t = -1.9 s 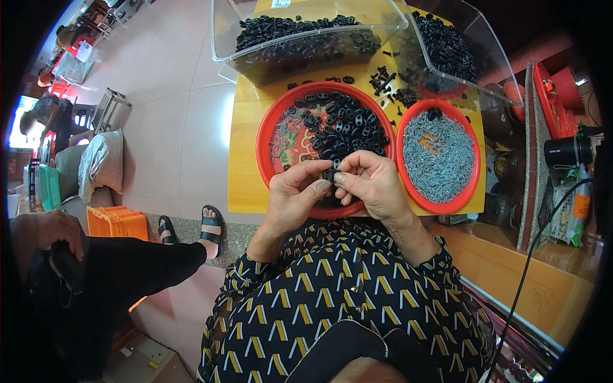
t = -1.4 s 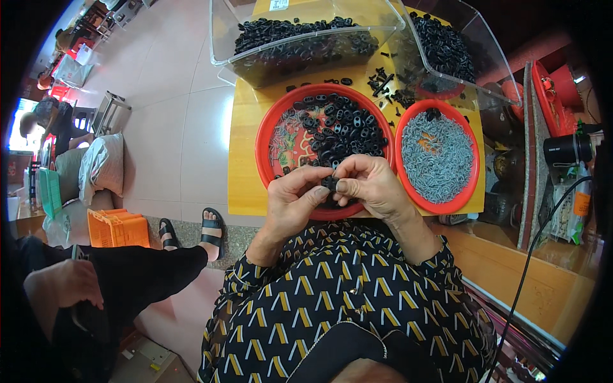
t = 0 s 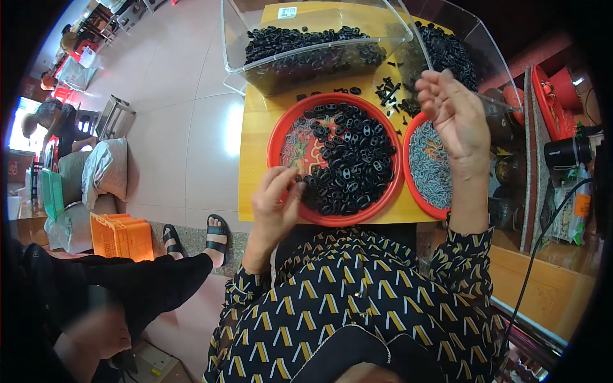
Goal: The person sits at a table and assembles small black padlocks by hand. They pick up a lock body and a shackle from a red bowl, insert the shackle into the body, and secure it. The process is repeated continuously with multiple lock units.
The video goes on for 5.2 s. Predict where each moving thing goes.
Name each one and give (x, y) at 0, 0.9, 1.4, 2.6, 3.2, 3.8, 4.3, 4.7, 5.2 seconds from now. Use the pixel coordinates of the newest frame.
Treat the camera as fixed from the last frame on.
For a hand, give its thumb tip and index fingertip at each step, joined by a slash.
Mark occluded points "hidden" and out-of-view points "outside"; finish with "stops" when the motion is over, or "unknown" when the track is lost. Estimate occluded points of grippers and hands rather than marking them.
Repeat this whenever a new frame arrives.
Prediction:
small black shackle pin: hidden hidden hidden (338, 160) (318, 166) (320, 152) (341, 172) (343, 176) (340, 180)
left hand: (301, 185)/(299, 169) (285, 159)/(289, 151) (305, 149)/(304, 143) (303, 145)/(303, 141) (316, 171)/(313, 165) (294, 163)/(295, 160) (328, 174)/(327, 167) (326, 175)/(327, 169) (326, 180)/(324, 164)
right hand: (426, 88)/(416, 88) (329, 153)/(326, 145) (328, 151)/(328, 144) (344, 160)/(337, 156) (325, 167)/(322, 170) (324, 154)/(319, 145) (345, 175)/(337, 168) (346, 178)/(345, 174) (342, 184)/(344, 177)

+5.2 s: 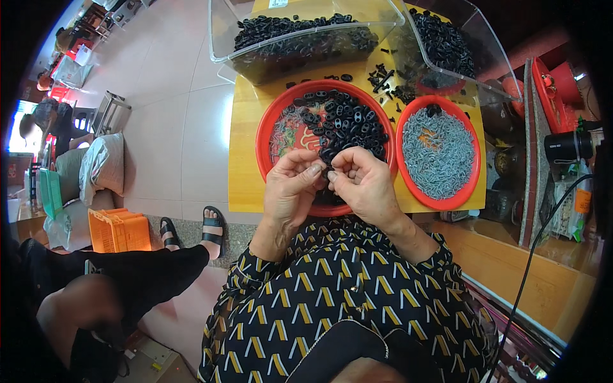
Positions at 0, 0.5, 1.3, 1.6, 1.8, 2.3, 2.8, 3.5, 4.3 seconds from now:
black oval lock body: hidden hidden hidden hidden hidden (321, 158) (313, 162) (317, 170) (322, 174)
small black shackle pin: (329, 169) (329, 169) (342, 158) (351, 160) (353, 160) (333, 155) (335, 156) (330, 167) hidden
left hand: (315, 168)/(313, 152) (318, 169)/(315, 157) (318, 152)/(315, 137) (312, 131)/(317, 123) (314, 133)/(318, 125) (319, 164)/(319, 151) (310, 165)/(311, 151) (315, 178)/(316, 158) (321, 182)/(321, 163)
right hand: (331, 173)/(334, 165) (332, 174)/(336, 168) (344, 161)/(343, 155) (353, 164)/(350, 156) (357, 163)/(354, 157) (341, 155)/(337, 151) (340, 157)/(337, 155) (334, 171)/(335, 166) (330, 173)/(331, 167)

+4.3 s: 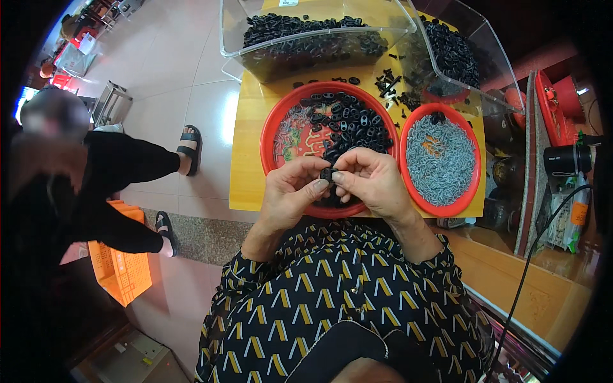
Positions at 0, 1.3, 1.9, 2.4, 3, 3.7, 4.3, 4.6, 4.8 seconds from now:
left hand: (326, 183)/(326, 165) (325, 176)/(325, 158) (328, 181)/(324, 162) (330, 183)/(325, 163) (278, 159)/(276, 151) (292, 144)/(292, 140) (303, 139)/(300, 132) (311, 146)/(306, 135) (316, 144)/(309, 134)
right hand: (335, 176)/(336, 169) (344, 161)/(336, 161) (343, 167)/(336, 169) (341, 167)/(337, 172) (404, 91)/(396, 94) (325, 143)/(325, 138) (331, 144)/(331, 138) (348, 167)/(349, 160) (345, 183)/(338, 178)

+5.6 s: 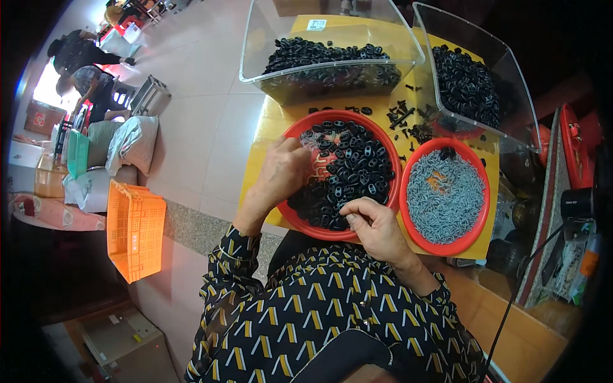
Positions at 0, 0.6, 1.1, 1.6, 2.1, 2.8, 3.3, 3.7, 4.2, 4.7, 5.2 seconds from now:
small black shackle pin: hidden hidden (325, 202) (327, 194) (325, 195) (322, 199) (324, 199) (327, 201) (332, 196) (350, 194) (346, 197)
left hand: (303, 162)/(305, 158) (309, 167)/(311, 161) (319, 199)/(318, 195) (325, 201)/(323, 196) (307, 191)/(310, 184) (312, 196)/(316, 194) (315, 199)/(318, 196) (320, 200)/(323, 203) (328, 198)/(331, 196) (319, 148)/(325, 137) (325, 150)/(329, 141)
right hand: (350, 218)/(344, 211) (345, 213)/(339, 209) (330, 201)/(326, 200) (329, 198)/(329, 195) (330, 199)/(328, 194) (326, 204)/(326, 198) (326, 203)/(328, 199) (329, 205)/(331, 205) (334, 199)/(335, 198) (350, 198)/(351, 194) (346, 202)/(347, 196)

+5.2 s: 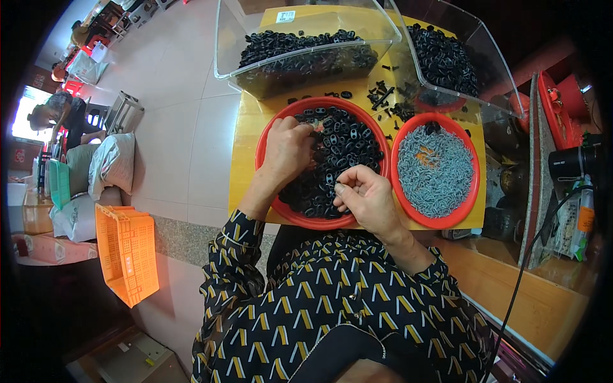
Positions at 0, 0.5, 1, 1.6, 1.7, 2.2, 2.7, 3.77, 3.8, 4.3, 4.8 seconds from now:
small black shackle pin: (337, 183) (340, 182) (321, 176) (319, 187) (319, 187) (319, 188) hidden hidden hidden hidden hidden
left hand: (308, 139)/(311, 130) (308, 146)/(305, 141) (311, 195)/(313, 176) (301, 196)/(304, 175) (303, 197)/(306, 176) (309, 202)/(310, 179) (310, 200)/(313, 182) (312, 196)/(311, 176) (312, 197)/(311, 177) (288, 179)/(285, 164) (303, 146)/(303, 139)
right hand: (338, 188)/(338, 182) (340, 187)/(341, 183) (328, 177)/(324, 174) (324, 189)/(325, 185) (323, 190)/(324, 186) (322, 191)/(324, 189) (322, 193)/(320, 188) (319, 189)/(317, 190) (318, 190)/(317, 191) (360, 112)/(357, 114) (325, 134)/(322, 130)

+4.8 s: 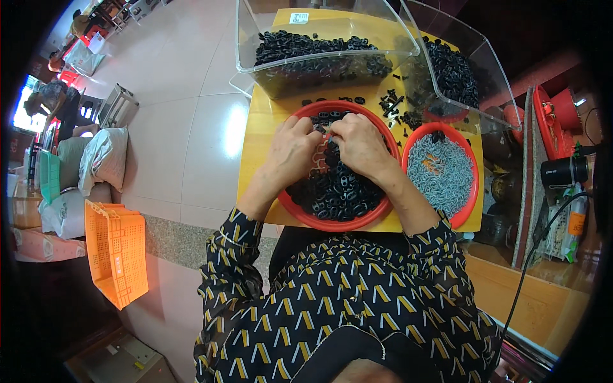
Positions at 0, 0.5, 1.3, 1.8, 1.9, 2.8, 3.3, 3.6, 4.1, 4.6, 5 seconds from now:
black oval lock body: hidden hidden hidden hidden hidden hidden hidden hidden (334, 167) (324, 169) (317, 177)
small black shackle pin: hidden hidden (339, 168) (339, 183) (335, 185) (333, 191) (358, 172) (361, 174) (346, 161) (342, 156) (353, 165)
left hand: (316, 148)/(316, 141) (316, 147)/(313, 140) (306, 176)/(308, 174) (315, 184)/(314, 171) (317, 184)/(315, 170) (326, 192)/(322, 185) (322, 164)/(326, 155) (326, 160)/(328, 149) (334, 174)/(336, 163) (326, 177)/(322, 163) (314, 183)/(316, 166)
right hand: (338, 138)/(335, 133) (340, 140)/(331, 136) (344, 172)/(336, 162) (342, 189)/(337, 181) (339, 190)/(334, 183) (335, 195)/(334, 193) (360, 177)/(359, 172) (362, 178)/(360, 173) (346, 167)/(348, 153) (340, 164)/(343, 150) (354, 169)/(352, 160)

